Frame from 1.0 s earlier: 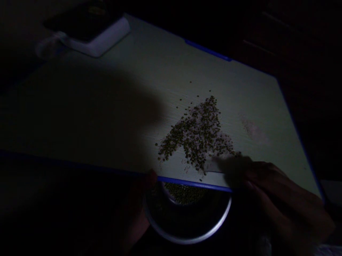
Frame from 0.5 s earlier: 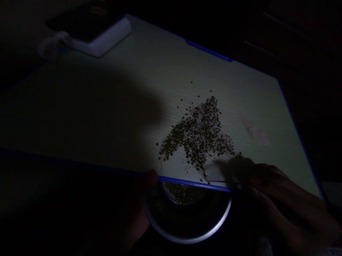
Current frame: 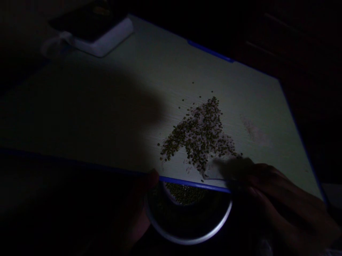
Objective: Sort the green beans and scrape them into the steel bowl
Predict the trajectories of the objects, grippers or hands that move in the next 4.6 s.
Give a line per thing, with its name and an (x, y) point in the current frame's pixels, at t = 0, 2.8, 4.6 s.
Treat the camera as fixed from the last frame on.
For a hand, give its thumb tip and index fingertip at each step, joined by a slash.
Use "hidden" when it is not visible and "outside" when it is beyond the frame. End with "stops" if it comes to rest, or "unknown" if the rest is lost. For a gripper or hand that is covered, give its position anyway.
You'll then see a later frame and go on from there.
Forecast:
metal spoon: (227, 174) (235, 171) (261, 172)
steel bowl: (189, 208) (183, 201) (202, 212)
left hand: (156, 167)/(159, 174) (162, 182)/(151, 166) (172, 174)/(176, 176)
right hand: (249, 192)/(251, 181) (260, 184)/(258, 176) (281, 188)/(282, 179)

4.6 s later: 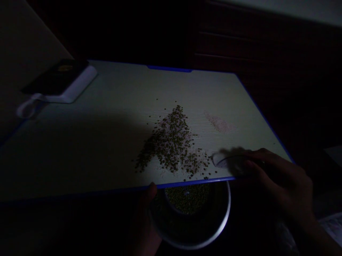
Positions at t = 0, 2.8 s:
metal spoon: (230, 158) (222, 164)
right hand: (248, 167)/(244, 158) (240, 169)/(237, 165)

